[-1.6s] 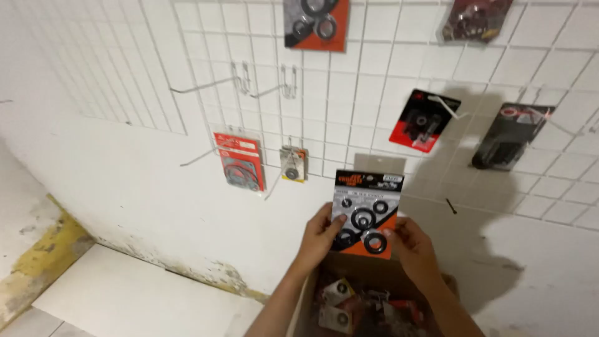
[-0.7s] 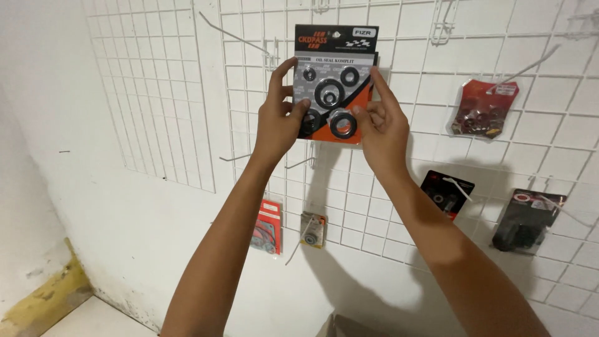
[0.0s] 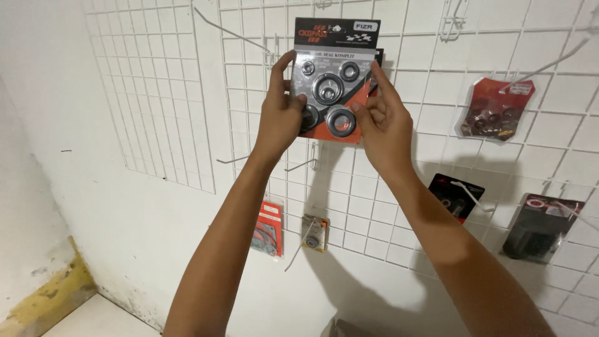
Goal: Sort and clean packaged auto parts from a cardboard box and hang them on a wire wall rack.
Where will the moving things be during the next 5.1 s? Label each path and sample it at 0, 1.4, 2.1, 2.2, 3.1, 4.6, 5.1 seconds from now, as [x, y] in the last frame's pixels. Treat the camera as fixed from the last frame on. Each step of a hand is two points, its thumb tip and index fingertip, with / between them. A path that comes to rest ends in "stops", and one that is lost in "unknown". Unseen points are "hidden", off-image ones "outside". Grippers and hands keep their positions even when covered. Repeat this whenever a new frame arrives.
left hand: [297, 100]/[292, 53] [308, 108]/[307, 66] outside outside outside outside outside
right hand: [356, 109]/[373, 65] [372, 119]/[378, 86] [415, 332]/[414, 322] outside outside outside outside

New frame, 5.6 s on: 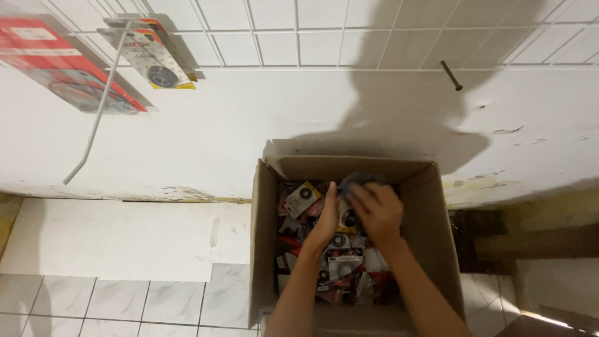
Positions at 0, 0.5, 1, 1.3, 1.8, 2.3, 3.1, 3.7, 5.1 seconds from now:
small white and yellow bearing pack: [347, 212] [346, 206] [344, 201] [346, 198] [346, 200] [343, 197] [352, 195] [342, 193] [354, 196]
dark grey cleaning cloth with yellow patch: [358, 187] [360, 188] [374, 180] [375, 180] [360, 189] [360, 183] [370, 181] [371, 176] [365, 184]
left hand: [332, 187]/[345, 185] [327, 183]/[360, 181] [321, 166]/[335, 175] [329, 178]/[353, 179] [336, 162]/[342, 169] [322, 170]/[334, 173] [329, 177]/[339, 180] [325, 160]/[334, 166] [338, 184]/[356, 179]
right hand: [351, 194]/[351, 184] [352, 196]/[352, 188] [362, 187]/[361, 178] [363, 184]/[368, 176] [349, 199]/[349, 190] [353, 187]/[354, 178] [362, 179]/[366, 173] [360, 177]/[362, 168] [347, 196]/[348, 186]

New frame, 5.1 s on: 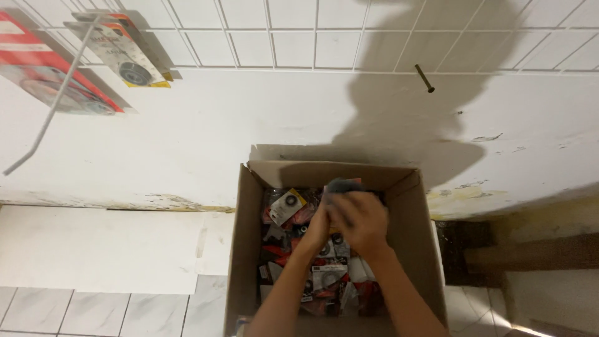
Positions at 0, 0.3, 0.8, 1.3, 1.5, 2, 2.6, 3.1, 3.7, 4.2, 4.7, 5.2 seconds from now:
small white and yellow bearing pack: [341, 206] [339, 204] [335, 202] [331, 200] [313, 187] [331, 200] [326, 190] [318, 184] [350, 205] [342, 189] [335, 178] [339, 187]
dark grey cleaning cloth with yellow patch: [343, 192] [369, 187] [345, 195] [353, 190] [332, 209] [352, 195] [347, 192] [325, 198] [359, 200] [350, 196] [340, 196] [357, 189]
left hand: [323, 194]/[343, 189] [319, 190]/[331, 185] [330, 206]/[346, 199] [307, 174]/[334, 182] [284, 187]/[325, 172] [306, 185]/[340, 181] [319, 177]/[313, 172] [302, 188]/[321, 175] [343, 198]/[352, 184] [331, 183]/[337, 166] [345, 185]/[352, 173] [343, 193]/[352, 183]
right hand: [332, 205]/[332, 195] [360, 193]/[366, 185] [333, 205]/[332, 195] [347, 192]/[347, 180] [318, 223]/[317, 212] [353, 189]/[354, 183] [352, 193]/[360, 170] [336, 215]/[327, 189] [360, 208]/[359, 177] [349, 204]/[351, 179] [332, 209]/[340, 181] [350, 199]/[354, 176]

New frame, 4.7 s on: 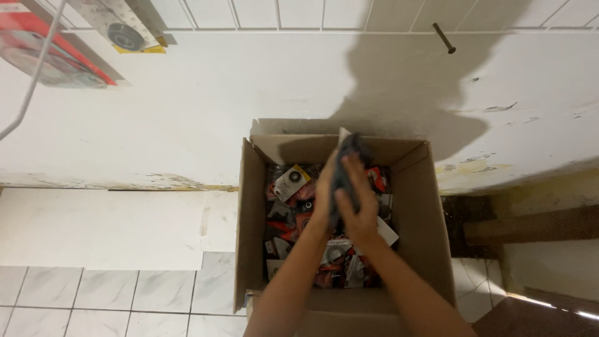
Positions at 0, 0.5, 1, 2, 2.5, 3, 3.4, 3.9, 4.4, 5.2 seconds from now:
small white and yellow bearing pack: [342, 154] [346, 164] [350, 173] [344, 158] [341, 152] [327, 150] [333, 147] hidden hidden [345, 149]
dark grey cleaning cloth with yellow patch: [347, 173] [365, 166] [364, 164] [353, 176] [342, 176] [333, 177] [335, 178] [342, 172] [354, 162] [330, 176]
left hand: [352, 161]/[358, 150] [349, 171]/[358, 160] [351, 163]/[357, 151] [336, 176]/[337, 160] [341, 173]/[346, 162] [335, 173]/[333, 154] [341, 173]/[345, 163] [348, 173]/[349, 164] [336, 161]/[349, 154] [335, 187]/[340, 175]
right hand: [338, 186]/[348, 158] [357, 177]/[362, 152] [339, 189]/[341, 162] [346, 187]/[353, 161] [337, 189]/[342, 161] [332, 187]/[333, 161] [331, 188]/[333, 162] [340, 180]/[340, 155] [347, 171]/[349, 146] [321, 192]/[325, 167]

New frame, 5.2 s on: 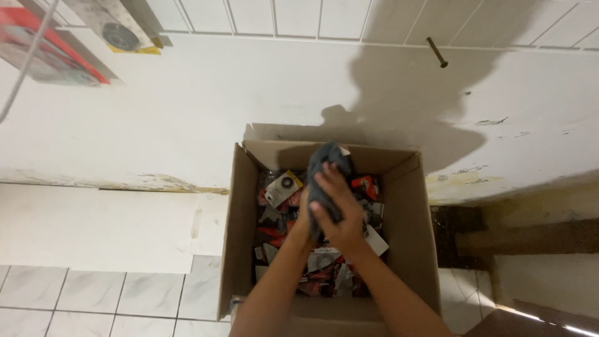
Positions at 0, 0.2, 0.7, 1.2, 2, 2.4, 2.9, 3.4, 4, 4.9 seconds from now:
small white and yellow bearing pack: [343, 155] [340, 195] [348, 158] [346, 158] [341, 158] [343, 153] [342, 165] [340, 178] [354, 180] [360, 168]
dark grey cleaning cloth with yellow patch: [327, 183] [361, 169] [334, 182] [326, 176] [326, 180] [326, 177] [341, 171] [357, 168] [371, 165] [388, 177]
left hand: [332, 193]/[337, 181] [341, 182]/[348, 169] [326, 190]/[338, 184] [327, 178]/[345, 173] [328, 176]/[341, 180] [330, 179]/[343, 179] [335, 177]/[343, 171] [337, 168]/[347, 159] [352, 169]/[358, 158] [359, 178]/[347, 152]
right hand: [317, 199]/[322, 174] [346, 183]/[351, 160] [326, 200]/[324, 182] [320, 197]/[316, 182] [320, 199]/[316, 183] [323, 194]/[322, 171] [335, 185]/[334, 163] [350, 178]/[351, 156] [363, 172]/[367, 151] [376, 164]/[403, 149]

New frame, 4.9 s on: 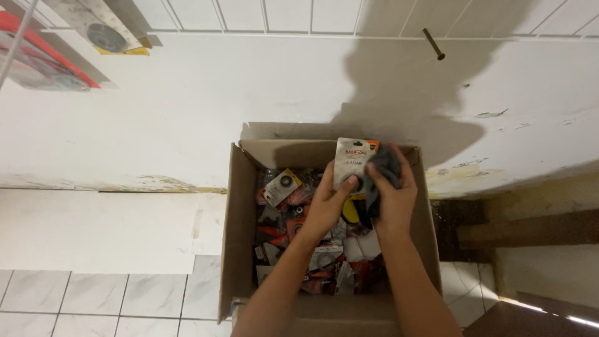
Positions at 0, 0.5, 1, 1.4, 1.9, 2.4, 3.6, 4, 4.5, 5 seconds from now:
small white and yellow bearing pack: [354, 168] [354, 172] [341, 165] [340, 155] [326, 180] [336, 168] [360, 169] [364, 173] [353, 177] [335, 171]
dark grey cleaning cloth with yellow patch: [382, 176] [373, 160] [362, 159] [339, 169] [345, 164] [354, 162] [371, 179] [375, 174] [400, 171] [349, 188]
left hand: [353, 178]/[341, 153] [357, 190]/[355, 153] [350, 186]/[340, 149] [311, 162]/[344, 159] [305, 160]/[339, 153] [331, 161]/[343, 148] [355, 177]/[362, 154] [361, 180]/[368, 155] [341, 173]/[344, 161] [323, 163]/[333, 173]
right hand: [370, 163]/[396, 148] [364, 171]/[371, 150] [358, 178]/[359, 162] [351, 187]/[333, 174] [355, 177]/[334, 172] [352, 180]/[344, 165] [371, 168]/[379, 144] [377, 166]/[384, 143] [410, 154]/[425, 146] [349, 178]/[358, 161]

